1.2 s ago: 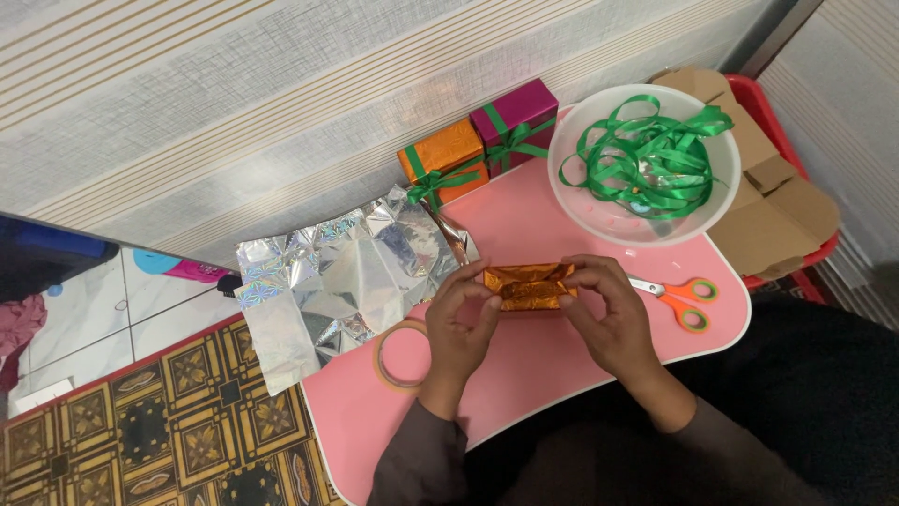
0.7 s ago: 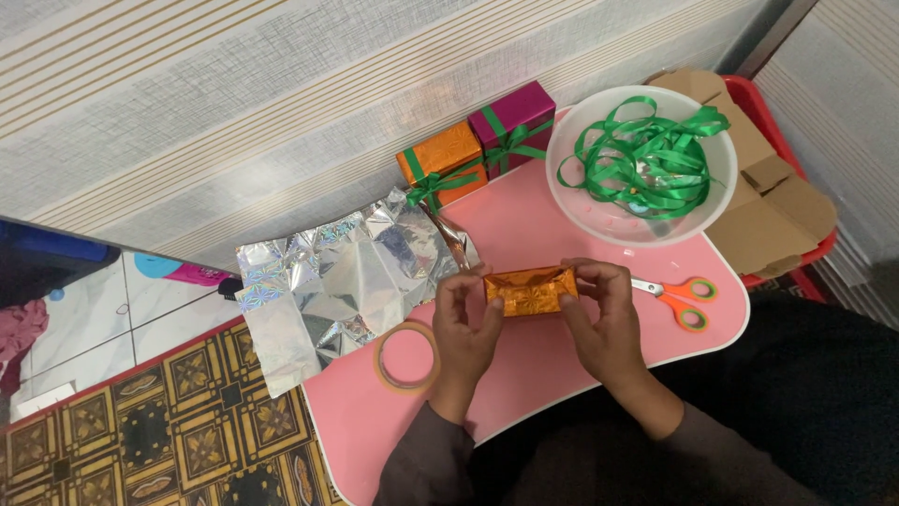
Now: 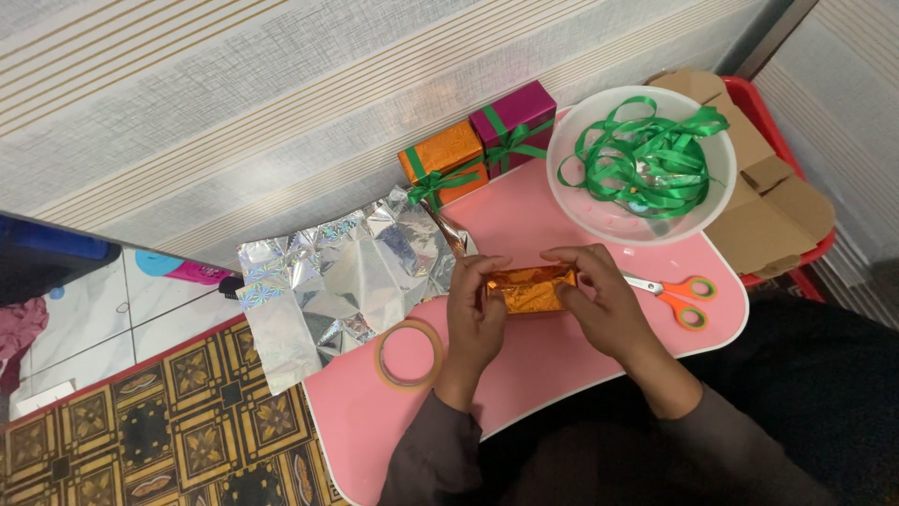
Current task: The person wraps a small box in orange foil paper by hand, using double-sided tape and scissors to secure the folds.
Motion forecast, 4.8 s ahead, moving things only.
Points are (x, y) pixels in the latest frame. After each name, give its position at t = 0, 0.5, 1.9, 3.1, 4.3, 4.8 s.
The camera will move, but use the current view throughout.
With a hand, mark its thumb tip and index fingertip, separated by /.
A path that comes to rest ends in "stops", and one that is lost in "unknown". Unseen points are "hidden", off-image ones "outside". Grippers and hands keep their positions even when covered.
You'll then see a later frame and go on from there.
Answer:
left hand: (496, 292)/(508, 260) (493, 289)/(505, 273) (491, 286)/(512, 297) (492, 286)/(511, 298) (543, 300)/(534, 286) (539, 303)/(532, 287)
right hand: (558, 282)/(544, 252) (560, 280)/(548, 252) (559, 277)/(542, 260) (559, 279)/(542, 282) (574, 272)/(556, 262) (590, 272)/(565, 257)

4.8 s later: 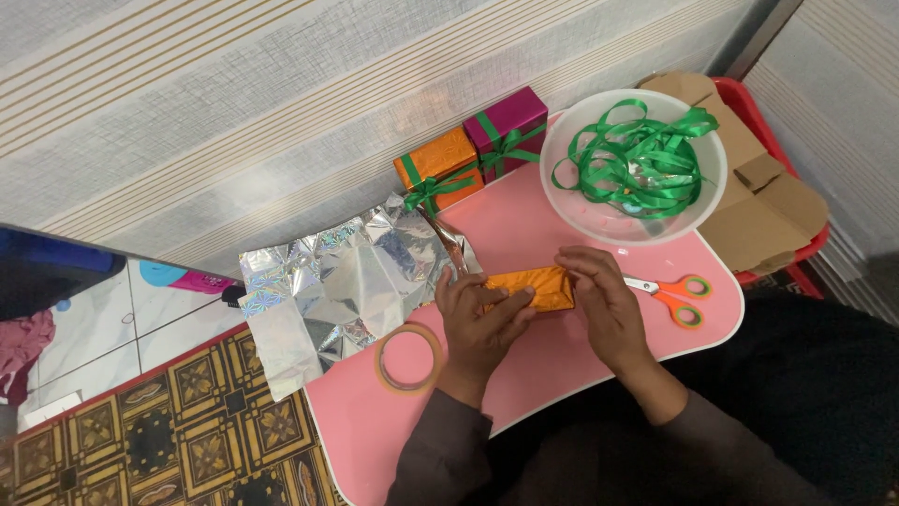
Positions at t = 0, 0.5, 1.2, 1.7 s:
right hand: (584, 276)/(559, 261) (580, 310)/(569, 283) (628, 260)/(642, 264) (633, 266)/(631, 261)

